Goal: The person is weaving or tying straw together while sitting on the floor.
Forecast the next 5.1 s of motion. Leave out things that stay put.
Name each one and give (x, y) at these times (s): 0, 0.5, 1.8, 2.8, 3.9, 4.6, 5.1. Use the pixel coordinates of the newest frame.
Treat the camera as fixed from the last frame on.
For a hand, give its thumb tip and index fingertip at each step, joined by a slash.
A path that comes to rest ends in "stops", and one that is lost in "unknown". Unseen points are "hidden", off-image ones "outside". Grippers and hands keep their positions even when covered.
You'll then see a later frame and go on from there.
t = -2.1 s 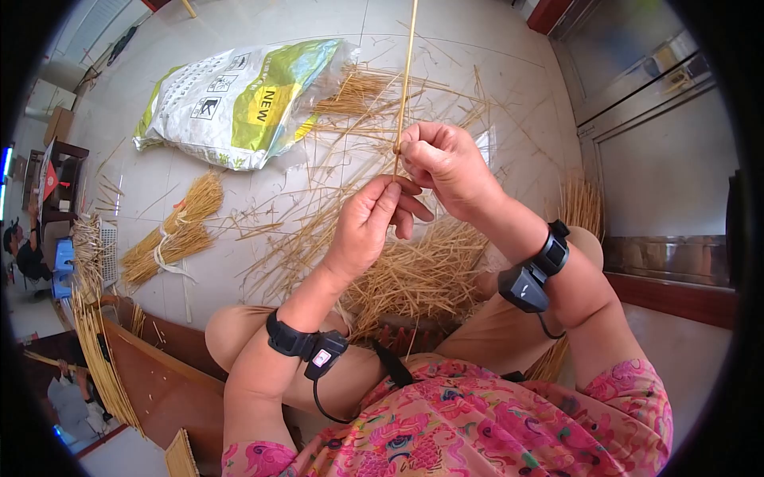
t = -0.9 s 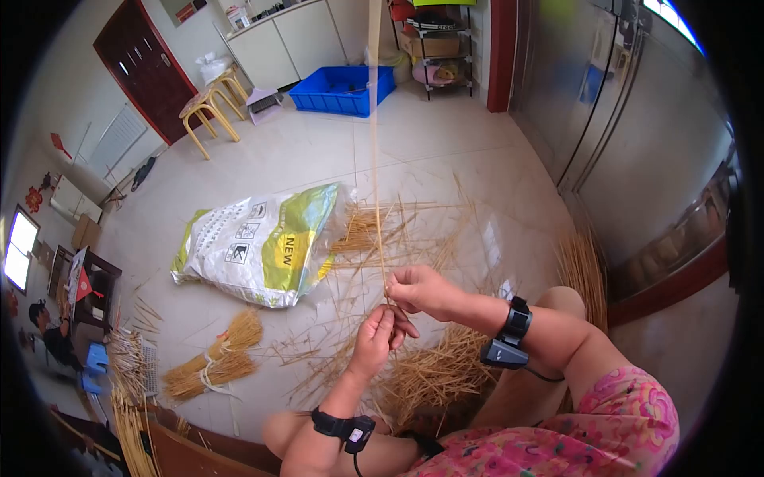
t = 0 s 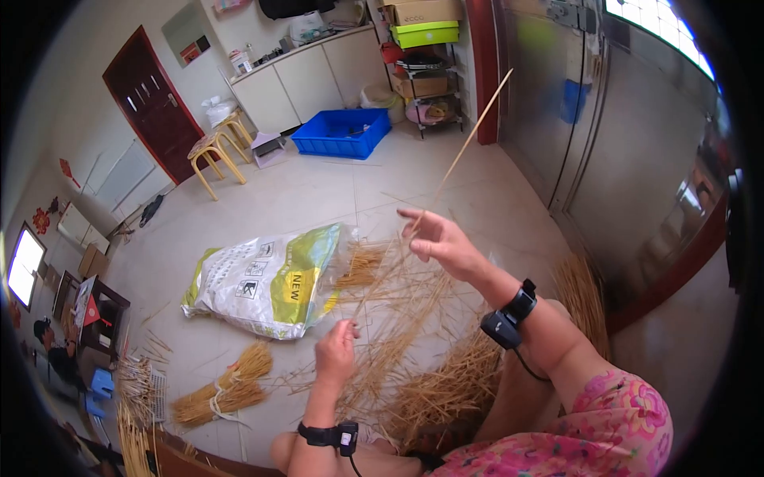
long straw stalk: (420, 218) (408, 252) (376, 314) (377, 300) stops
left hand: (350, 328)/(351, 324) (331, 334)/(316, 308) (368, 331)/(363, 327) (358, 332)/(356, 330) stops
right hand: (411, 233)/(400, 213) (405, 252)/(395, 256) (372, 325)/(374, 327) (409, 259)/(403, 262) (381, 314)/(389, 320) (397, 269)/(397, 271) (400, 269)/(398, 273)

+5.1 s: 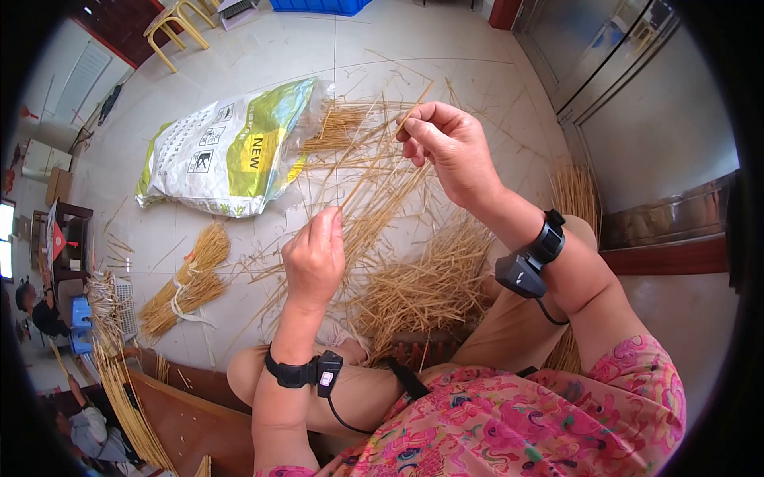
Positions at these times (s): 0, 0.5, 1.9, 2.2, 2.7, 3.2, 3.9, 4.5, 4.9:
right hand: (410, 123)/(406, 129) (413, 125)/(409, 130) (383, 149)/(379, 150) (399, 132)/(388, 138) (406, 132)/(397, 136) (409, 130)/(402, 136) (379, 163)/(380, 167) (396, 143)/(395, 145) (397, 151)/(393, 152)

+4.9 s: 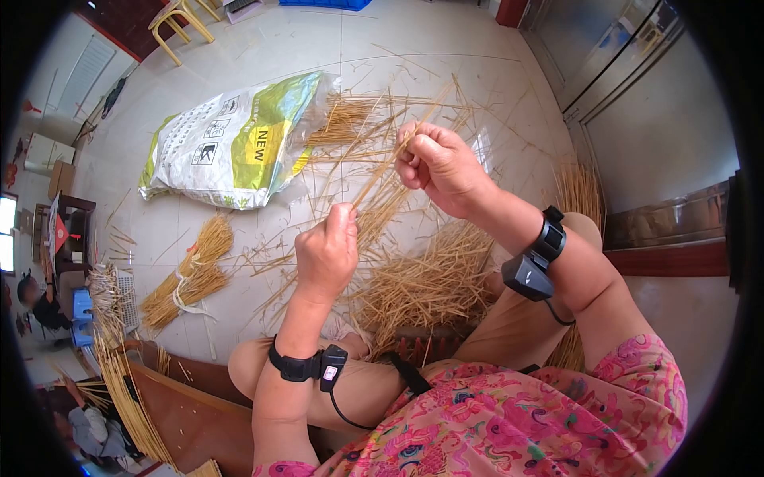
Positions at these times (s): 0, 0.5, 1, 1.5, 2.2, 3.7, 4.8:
long straw stalk: (375, 179) (369, 181) (365, 179) (367, 177) (360, 182) (368, 188) (366, 188)
right hand: (405, 144)/(401, 144) (387, 208)/(386, 198) (390, 146)/(388, 153) (399, 143)/(390, 149) (374, 192)/(374, 183) (379, 188)/(379, 200) (374, 181)/(378, 186)

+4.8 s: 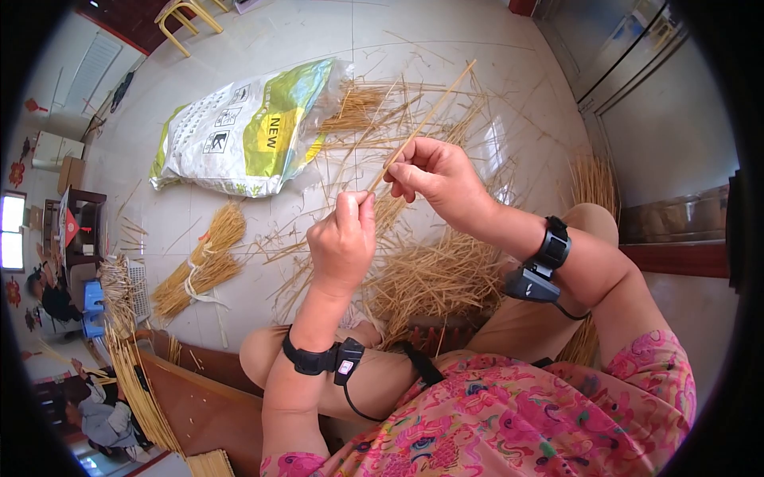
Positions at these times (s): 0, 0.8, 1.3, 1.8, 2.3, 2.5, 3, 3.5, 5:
long straw stalk: (382, 174) (384, 183) (388, 185) (378, 180) (368, 172) (380, 181) (384, 173) (385, 177) (402, 172)
right hand: (391, 167)/(395, 172) (391, 178)/(392, 179) (388, 187)/(389, 193) (392, 174)/(388, 181) (402, 252)/(394, 232) (379, 186)/(375, 189) (391, 172)/(386, 177) (395, 174)/(390, 183) (381, 200)/(374, 193)

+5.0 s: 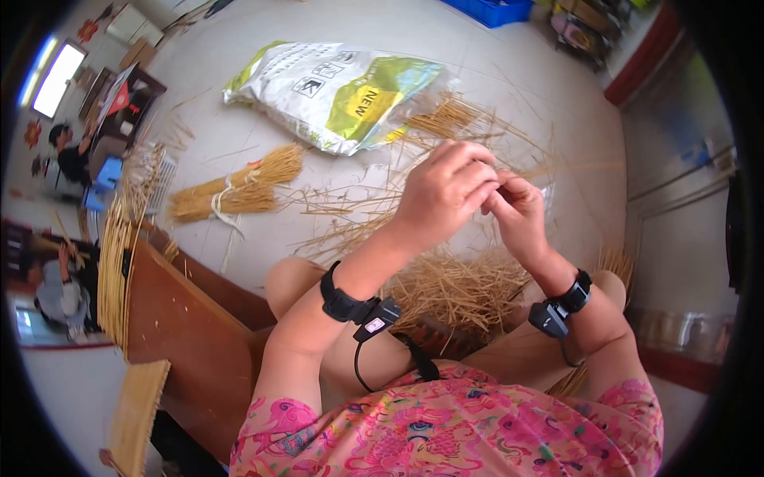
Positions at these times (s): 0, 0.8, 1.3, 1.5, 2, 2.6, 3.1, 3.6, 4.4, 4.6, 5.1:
long straw stalk: (513, 175) hidden (718, 186) hidden hidden hidden hidden hidden hidden hidden hidden
long straw stalk: hidden hidden hidden hidden hidden hidden hidden hidden (455, 189) (466, 158) (490, 146)
right hand: (483, 191)/(480, 183) (401, 251)/(421, 169) (687, 180)/(684, 176) unknown

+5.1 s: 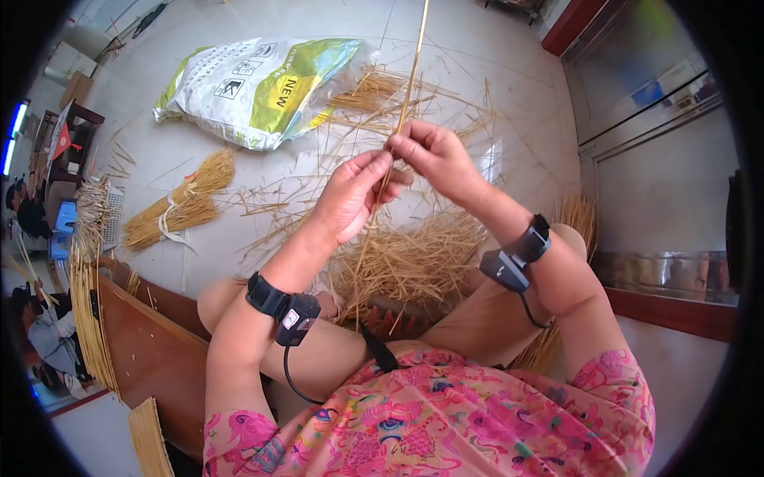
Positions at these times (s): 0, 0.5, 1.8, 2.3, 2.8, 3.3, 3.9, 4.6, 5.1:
long straw stalk: (400, 125) (435, 123) (418, 138) (407, 138) (406, 131) (409, 114) (419, 111) (346, 124) (342, 126)
short pale straw sheath: hidden hidden hidden (423, 133) (420, 131) (416, 128) (424, 129) (379, 149) hidden
left hand: (380, 156)/(396, 155) (398, 192)/(405, 200) (392, 180)/(397, 187) (385, 176)/(398, 195) (384, 174)/(401, 189) (387, 175)/(401, 195) (389, 176)/(397, 183) (356, 151)/(370, 162) (353, 151)/(367, 163)
right hand: (394, 140)/(391, 149) (477, 82)/(459, 91) (399, 174)/(399, 178) (398, 167)/(397, 175) (393, 166)/(395, 176) (395, 166)/(394, 175) (400, 166)/(400, 173) (396, 181)/(397, 181) (439, 218)/(429, 213)

